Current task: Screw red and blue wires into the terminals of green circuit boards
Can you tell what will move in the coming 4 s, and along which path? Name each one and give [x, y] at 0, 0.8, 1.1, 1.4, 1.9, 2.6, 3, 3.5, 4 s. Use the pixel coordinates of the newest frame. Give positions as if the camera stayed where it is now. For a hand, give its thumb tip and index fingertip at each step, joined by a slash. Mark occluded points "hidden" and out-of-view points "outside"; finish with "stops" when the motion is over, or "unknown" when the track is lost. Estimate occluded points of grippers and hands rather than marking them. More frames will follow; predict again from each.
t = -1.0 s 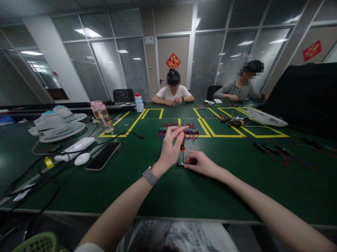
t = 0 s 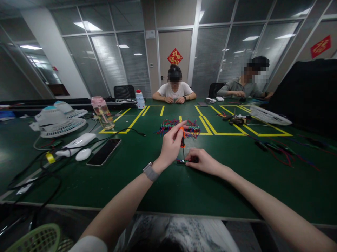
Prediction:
left hand: [183, 129]/[188, 122] [189, 133]/[193, 129] [187, 132]/[190, 125] [182, 130]/[189, 122] [183, 130]/[189, 122] [187, 132]/[189, 125] [185, 131]/[188, 125] stops

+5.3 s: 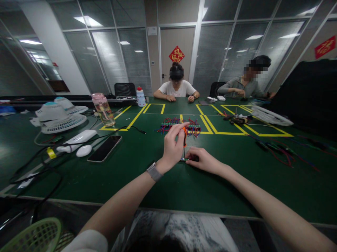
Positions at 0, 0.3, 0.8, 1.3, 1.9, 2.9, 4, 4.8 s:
left hand: [183, 129]/[191, 125] [189, 132]/[193, 129] [190, 132]/[193, 128] [189, 132]/[193, 126] [189, 131]/[192, 129] [192, 133]/[194, 128] [185, 130]/[191, 124] [189, 131]/[192, 127]

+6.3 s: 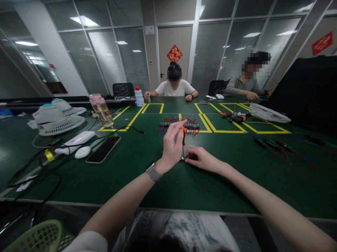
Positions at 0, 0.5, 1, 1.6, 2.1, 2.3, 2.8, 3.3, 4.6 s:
left hand: [182, 129]/[189, 122] [183, 130]/[187, 120] [188, 132]/[191, 127] [188, 133]/[192, 127] [189, 132]/[190, 127] [182, 130]/[190, 123] stops

